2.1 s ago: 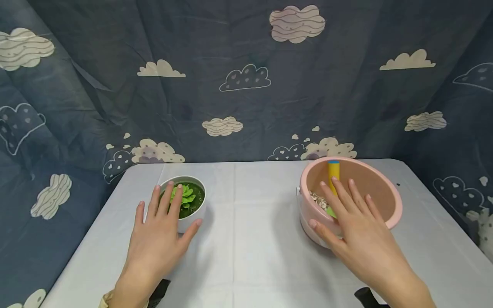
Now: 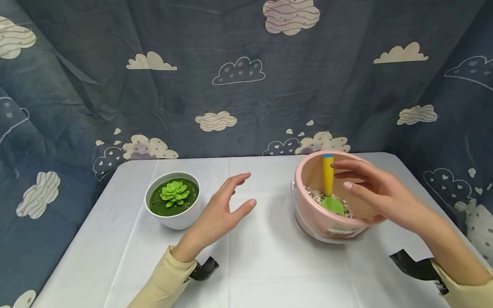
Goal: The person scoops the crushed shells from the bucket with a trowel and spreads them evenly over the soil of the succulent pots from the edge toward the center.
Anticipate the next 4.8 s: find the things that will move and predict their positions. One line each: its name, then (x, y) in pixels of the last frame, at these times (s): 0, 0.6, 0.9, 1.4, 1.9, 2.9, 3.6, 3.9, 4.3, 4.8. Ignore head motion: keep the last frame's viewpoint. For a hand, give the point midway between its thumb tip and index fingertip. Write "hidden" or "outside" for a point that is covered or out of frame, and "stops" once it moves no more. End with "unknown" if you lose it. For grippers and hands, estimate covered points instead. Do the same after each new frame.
green trowel with yellow handle: (329, 188) (329, 188) (329, 188) (329, 188) (329, 188) (329, 188) (337, 182) (344, 167) (340, 171) (343, 173)
left hand: (260, 187) (280, 185) (289, 182) (300, 181) (303, 183) (312, 182) stops
right hand: (345, 175) (345, 166) (345, 165) (341, 165) (335, 164) (332, 166) (344, 160) (365, 151) (363, 157) (365, 157)

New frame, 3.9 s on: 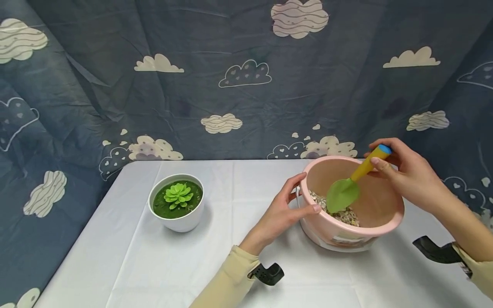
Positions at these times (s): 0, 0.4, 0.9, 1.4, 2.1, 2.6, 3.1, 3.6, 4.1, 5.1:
green trowel with yellow handle: (355, 176) (351, 179) (352, 181) (346, 180) (337, 186) (337, 190) (340, 192) (351, 192) (366, 196) (372, 200)
right hand: (374, 157) (371, 163) (373, 163) (363, 164) (350, 169) (348, 170) (351, 169) (366, 163) (391, 171) (403, 187)

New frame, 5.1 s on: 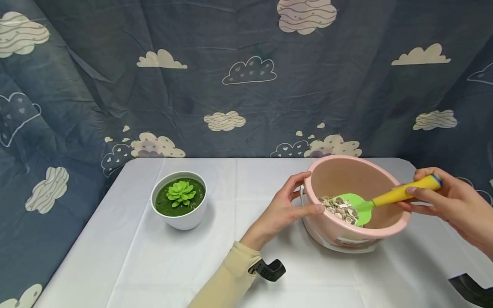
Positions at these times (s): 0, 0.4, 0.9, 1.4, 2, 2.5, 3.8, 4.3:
green trowel with yellow handle: (379, 201) (382, 199) (389, 197) (394, 197) (392, 195) (392, 192) (382, 182) (371, 179)
left hand: (322, 189) (322, 189) (321, 189) (322, 189) (322, 189) (314, 186) (291, 170) (277, 168)
right hand: (411, 187) (418, 187) (430, 186) (436, 187) (435, 186) (437, 183) (429, 173) (418, 169)

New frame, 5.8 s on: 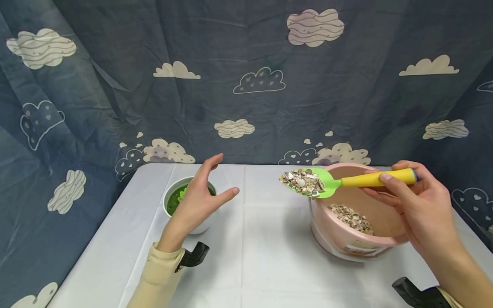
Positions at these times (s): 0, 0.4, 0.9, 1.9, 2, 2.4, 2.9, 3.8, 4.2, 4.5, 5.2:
green trowel with yellow handle: (346, 182) (334, 184) (323, 186) (307, 188) (306, 189) (297, 190) (282, 192) (259, 192) (253, 189) (249, 186) (234, 186)
left hand: (238, 171) (221, 172) (204, 180) (189, 196) stops
right hand: (389, 172) (377, 173) (362, 174) (347, 175) (346, 176) (335, 176) (319, 179) (293, 177) (286, 175) (281, 173) (266, 172)

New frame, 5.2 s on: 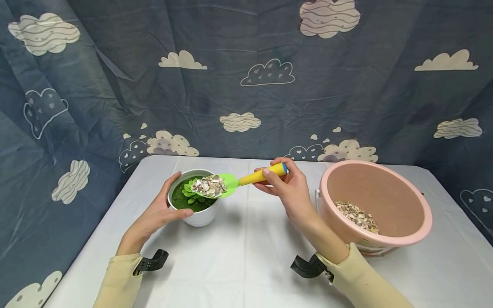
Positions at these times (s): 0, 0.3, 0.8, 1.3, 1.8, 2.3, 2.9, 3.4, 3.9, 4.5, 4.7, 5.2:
green trowel with yellow handle: (240, 181) (235, 182) (228, 181) (223, 181) (222, 181) (221, 181) (219, 179) stops
right hand: (273, 168) (267, 168) (259, 167) (253, 167) (251, 166) (250, 166) (247, 165) (246, 166) (244, 168) stops

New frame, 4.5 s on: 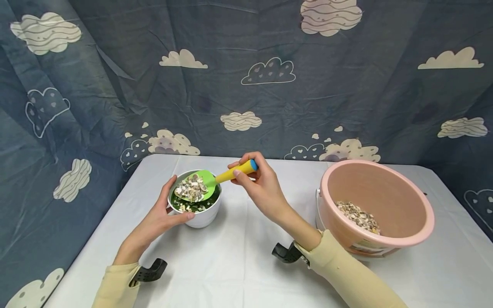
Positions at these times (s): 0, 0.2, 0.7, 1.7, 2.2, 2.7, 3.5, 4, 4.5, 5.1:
right hand: (244, 168) (244, 168) (243, 170) (246, 167) (248, 166) (247, 166) (245, 166) (238, 168) (234, 168) (233, 166)

